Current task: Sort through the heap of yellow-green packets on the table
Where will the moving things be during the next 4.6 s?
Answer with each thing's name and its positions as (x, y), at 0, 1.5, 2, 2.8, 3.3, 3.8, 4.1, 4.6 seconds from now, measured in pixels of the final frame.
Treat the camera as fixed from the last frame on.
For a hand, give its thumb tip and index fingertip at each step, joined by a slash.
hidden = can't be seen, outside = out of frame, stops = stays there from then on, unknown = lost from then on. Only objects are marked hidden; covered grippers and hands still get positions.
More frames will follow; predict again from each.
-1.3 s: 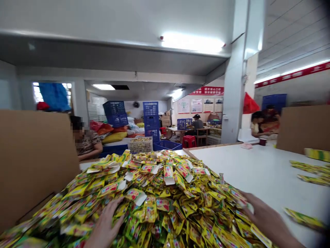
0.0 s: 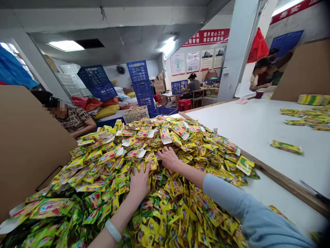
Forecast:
bunch of open yellow cartons: (131, 140) (131, 140) (136, 130) (140, 142) (130, 187) stops
left hand: (146, 183)/(151, 162) (133, 222)/(136, 204) (123, 135)/(122, 126) (134, 135)/(134, 133) (123, 173)/(125, 154) outside/(173, 236) outside/(209, 240) (179, 230)/(175, 217)
right hand: (159, 159)/(159, 154) (150, 218)/(152, 201) (192, 114)/(193, 113) (158, 137)/(155, 137) (197, 214)/(187, 192) (221, 219)/(209, 216) outside/(215, 245) outside

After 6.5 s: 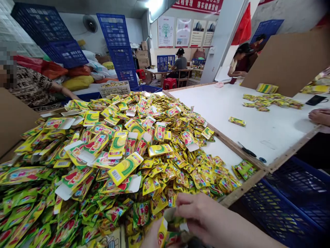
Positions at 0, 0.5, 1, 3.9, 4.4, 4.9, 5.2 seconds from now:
small yellow candy carton: (163, 231) (170, 240) (216, 159) (255, 130) stops
yellow carton with green arc and barcode: (125, 168) (125, 168) (125, 168) (125, 168) (131, 158) (127, 174) (146, 200)
small bunch of yellow-green packets: hidden hidden hidden (172, 192) (184, 185) (178, 163) (162, 181)
left hand: (185, 242)/(183, 217) outside/(184, 228) (152, 223)/(157, 205) (154, 188)/(150, 169) (129, 168)/(131, 155) (140, 175)/(134, 161) (171, 214)/(167, 187)
right hand: (191, 223)/(177, 232) (187, 245)/outside (226, 165)/(222, 164) unknown

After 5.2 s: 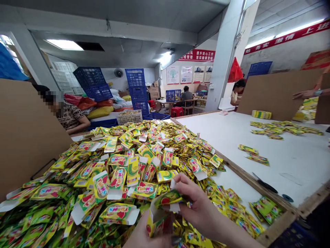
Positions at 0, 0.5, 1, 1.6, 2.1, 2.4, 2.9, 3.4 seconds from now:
yellow carton with green arc and barcode: (156, 216) (173, 244) (212, 183) (250, 148) stops
green snack packet: hidden hidden hidden hidden (176, 197) (189, 199) (174, 213) (185, 232)
left hand: (178, 236)/(175, 211) outside/(189, 245) (163, 240)/(168, 214) (135, 206)/(139, 194) (163, 201)/(164, 187) (173, 213)/(173, 196) (169, 214)/(172, 219) (147, 231)/(150, 214)
right hand: (174, 207)/(170, 207) (193, 245)/outside (226, 189)/(221, 183) (180, 196)/(172, 195) (182, 191)/(182, 196) (195, 192)/(194, 196) (183, 210)/(181, 210) (192, 235)/(181, 230)

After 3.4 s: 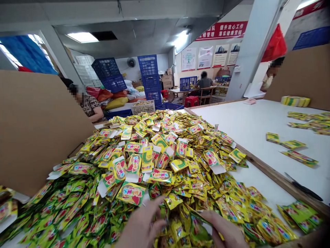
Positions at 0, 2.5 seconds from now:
left hand: (162, 214)/(164, 199) outside/(196, 223)

